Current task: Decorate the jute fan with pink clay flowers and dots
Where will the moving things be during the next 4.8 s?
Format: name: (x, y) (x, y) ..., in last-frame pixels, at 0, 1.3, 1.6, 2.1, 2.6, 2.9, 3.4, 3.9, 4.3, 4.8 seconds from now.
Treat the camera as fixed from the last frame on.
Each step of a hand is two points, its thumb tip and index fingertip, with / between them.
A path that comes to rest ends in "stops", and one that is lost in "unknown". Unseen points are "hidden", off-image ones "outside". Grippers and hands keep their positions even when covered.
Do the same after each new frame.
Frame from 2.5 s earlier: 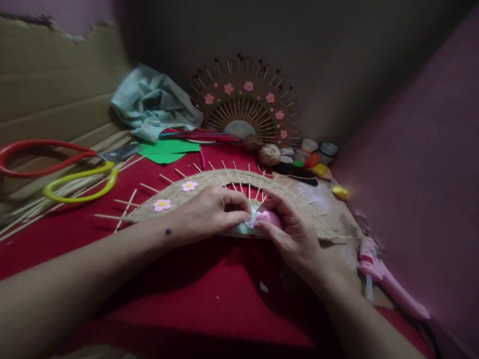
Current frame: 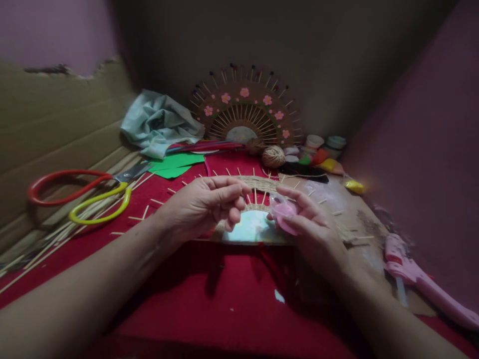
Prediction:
pink clay in clear plastic bag: (282, 212) (289, 213) (284, 208) (282, 207) (284, 207) (291, 205) (288, 208) stops
red tassel with beads: (265, 263) (265, 263) (265, 263) (272, 283) (256, 288) stops
small pink clay ball: hidden hidden hidden hidden hidden hidden (253, 200) (252, 199) (251, 201) (253, 215)
left hand: (246, 192)/(247, 191) (255, 213)/(253, 210) (252, 211)/(254, 211) (269, 276)/(265, 295) unknown
right hand: (281, 213)/(277, 190) (286, 213)/(282, 189) (281, 210)/(280, 189) (281, 210)/(278, 188) (283, 211)/(281, 189) (287, 207)/(287, 187) (286, 208)/(283, 189) stops

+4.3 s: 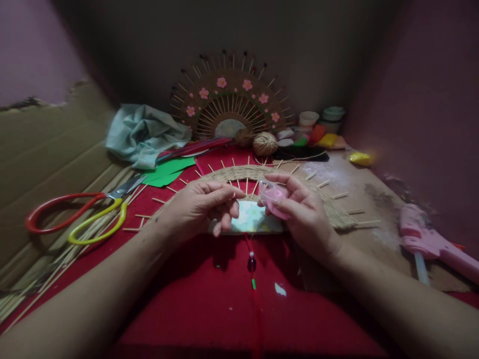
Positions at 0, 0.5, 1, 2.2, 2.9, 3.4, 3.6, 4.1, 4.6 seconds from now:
pink clay in clear plastic bag: (275, 199) (274, 199) (273, 198) (260, 214) (258, 216) (263, 206) (264, 204) (266, 208) (265, 208)
small pink clay ball: (236, 196) (244, 210) hidden hidden hidden (242, 216) stops
left hand: (237, 193)/(242, 200) (245, 213)/(245, 212) (243, 212)/(245, 208) (250, 214)/(257, 210) (253, 215)/(259, 213) (234, 187)/(236, 190) (237, 191)/(239, 189) (240, 202)/(238, 193) (237, 187)/(237, 198)
right hand: (271, 201)/(267, 179) (270, 200)/(266, 179) (270, 201)/(266, 180) (257, 215)/(247, 191) (255, 221)/(245, 190) (259, 208)/(254, 184) stops

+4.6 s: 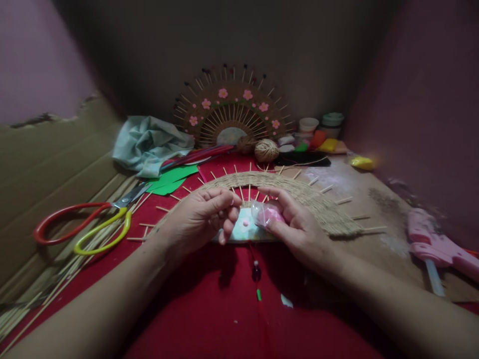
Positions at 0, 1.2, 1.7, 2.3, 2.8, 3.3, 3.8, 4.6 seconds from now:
small pink clay ball: hidden hidden hidden (240, 202) (237, 202) (235, 201) (238, 211) (233, 221)
left hand: (241, 195)/(241, 206) (252, 221)/(259, 216) (253, 224)/(258, 228) (244, 210)/(243, 201) (231, 188)/(229, 208) (238, 200)/(246, 202) (240, 212)/(237, 219) (232, 227)/(234, 225)

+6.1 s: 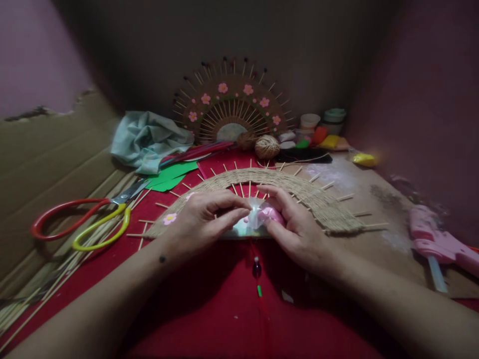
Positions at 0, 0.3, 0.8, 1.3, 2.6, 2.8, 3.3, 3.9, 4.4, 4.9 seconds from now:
pink clay in clear plastic bag: (268, 215) (264, 219) (262, 223) (263, 227) (273, 216) stops
small pink clay ball: hidden hidden hidden hidden (233, 188) (232, 184) (229, 185) (225, 186) (228, 194) (239, 203)
left hand: (246, 213)/(251, 212) (251, 220)/(252, 228) (249, 210)/(242, 230) (250, 219)/(252, 224) (236, 194)/(240, 197) (235, 195)/(242, 187) (229, 188)/(239, 186) (230, 181)/(230, 195) (236, 194)/(237, 198) (239, 205)/(237, 215)
right hand: (266, 216)/(256, 190) (265, 223)/(253, 192) (258, 228)/(249, 197) (259, 213)/(254, 194) (269, 206)/(263, 187) stops

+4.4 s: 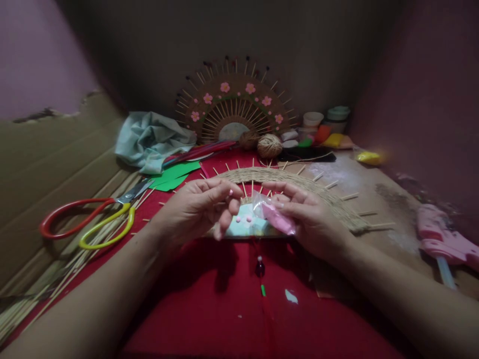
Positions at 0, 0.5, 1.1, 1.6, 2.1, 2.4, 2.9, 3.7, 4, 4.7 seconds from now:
pink clay in clear plastic bag: (276, 216) (277, 216) (278, 215) (271, 221) (269, 218) (265, 217) (263, 216) (273, 216) (273, 217) (277, 213)
small pink clay ball: (231, 192) (242, 202) (246, 210) hidden hidden hidden hidden (242, 216) stops
left hand: (239, 193)/(240, 197) (242, 204)/(240, 214) (247, 205)/(250, 214) (252, 211)/(251, 212) (251, 208)/(247, 209) (251, 208)/(246, 215) (253, 219)/(257, 220) (236, 193)/(229, 196) (237, 195)/(239, 185) (237, 194)/(241, 186)
right hand: (273, 205)/(267, 187) (274, 204)/(267, 186) (274, 204)/(268, 186) (266, 209)/(262, 191) (268, 208)/(262, 190) (266, 214)/(257, 191) (266, 213)/(257, 193) (266, 208)/(263, 192) (265, 207)/(264, 192) (272, 202)/(270, 186)

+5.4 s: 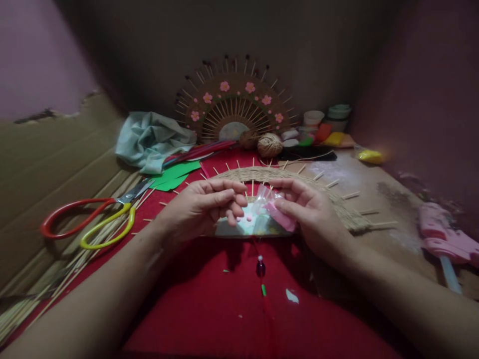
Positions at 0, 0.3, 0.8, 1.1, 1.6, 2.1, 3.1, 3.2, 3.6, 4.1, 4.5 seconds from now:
pink clay in clear plastic bag: (278, 210) (279, 210) (282, 207) (284, 204) (285, 204) (287, 203) (280, 211) (278, 211) (272, 214) stops
small pink clay ball: (234, 190) (234, 193) (239, 194) (245, 200) (256, 202) hidden hidden hidden hidden hidden hidden
left hand: (241, 195)/(244, 193) (238, 193)/(233, 198) (244, 196)/(249, 193) (246, 200)/(242, 203) (254, 204)/(255, 207) (258, 206)/(262, 210) (254, 204)/(254, 203) (253, 204)/(254, 203) (254, 208)/(256, 214) (254, 213)/(257, 216) (260, 215)/(264, 217)
right hand: (273, 201)/(271, 186) (273, 201)/(271, 185) (279, 196)/(276, 181) (281, 195)/(279, 180) (283, 194)/(280, 179) (284, 193)/(280, 178) (273, 204)/(269, 188) (273, 205)/(268, 188) (268, 212)/(260, 194) stops

